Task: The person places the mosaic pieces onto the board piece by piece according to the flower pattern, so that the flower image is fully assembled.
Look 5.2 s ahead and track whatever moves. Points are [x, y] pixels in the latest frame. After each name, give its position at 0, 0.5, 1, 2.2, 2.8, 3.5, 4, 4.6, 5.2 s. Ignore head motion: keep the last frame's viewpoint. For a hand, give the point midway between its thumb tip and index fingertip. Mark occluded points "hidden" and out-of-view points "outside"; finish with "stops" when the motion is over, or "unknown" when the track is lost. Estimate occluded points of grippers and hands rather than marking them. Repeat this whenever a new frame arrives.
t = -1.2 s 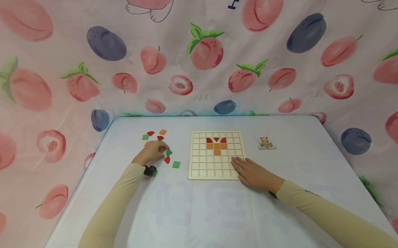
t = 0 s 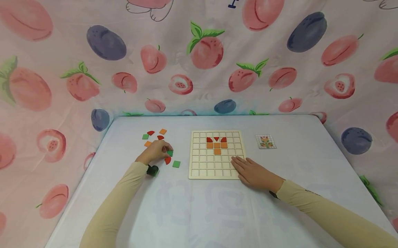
green quarter-circle piece: [170, 153] [170, 152] [170, 152] [208, 151] stops
left hand: [172, 154] [172, 153] [172, 152] [210, 152] [209, 151] [210, 152] [210, 151] [210, 150] [172, 134]

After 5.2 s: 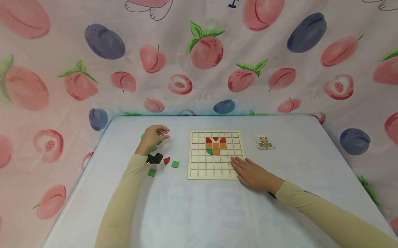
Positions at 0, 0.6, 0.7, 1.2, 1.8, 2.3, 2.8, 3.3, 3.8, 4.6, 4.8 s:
green quarter-circle piece: [158, 142] [158, 142] [158, 142] [157, 142] [158, 142] [163, 145] [164, 145] [167, 146] [167, 145] [169, 144] [175, 142]
left hand: [171, 134] [158, 141] [159, 141] [161, 143] [162, 144] [165, 146] [165, 146] [168, 145] [168, 147] [169, 145] [175, 144]

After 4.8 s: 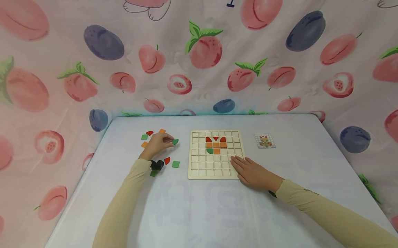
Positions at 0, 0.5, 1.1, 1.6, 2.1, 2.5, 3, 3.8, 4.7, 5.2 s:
green quarter-circle piece: [175, 142] [196, 144] [216, 150] [222, 150] stops
left hand: [175, 143] [197, 146] [217, 152] [224, 152] [223, 152] [224, 152] [223, 151] [223, 151] [212, 146] [187, 143]

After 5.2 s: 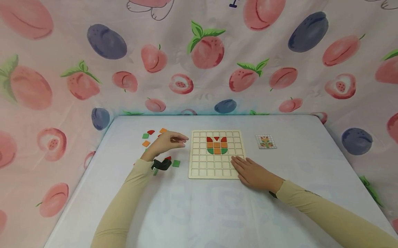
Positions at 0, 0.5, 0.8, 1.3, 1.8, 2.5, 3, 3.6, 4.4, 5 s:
green square piece: [176, 163] [176, 163] [176, 163] [177, 162] [178, 162] [178, 161] [179, 159] [189, 155] [213, 155] [217, 157]
left hand: [188, 143] [175, 156] [177, 161] [177, 162] [178, 162] [179, 161] [180, 160] [190, 156] [214, 156] [218, 158]

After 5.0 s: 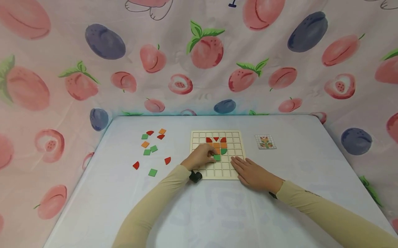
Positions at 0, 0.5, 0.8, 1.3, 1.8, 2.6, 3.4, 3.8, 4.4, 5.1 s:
red quarter-circle piece: [168, 161] [168, 161] [168, 161] [168, 161] [168, 161] [168, 161] [167, 160] [170, 160] [175, 157] [192, 155]
left hand: [218, 158] [218, 159] [218, 159] [217, 158] [216, 159] [192, 153] [169, 159] [171, 159] [175, 157] [193, 155]

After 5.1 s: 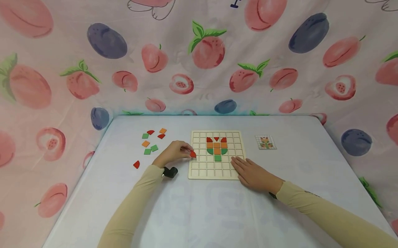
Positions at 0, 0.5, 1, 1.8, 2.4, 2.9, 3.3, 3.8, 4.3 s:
red quarter-circle piece: [193, 154] [205, 157] [210, 158] stops
left hand: [194, 154] [206, 157] [210, 159] [209, 159] [210, 159] [210, 159] [204, 152] [170, 134] [163, 136]

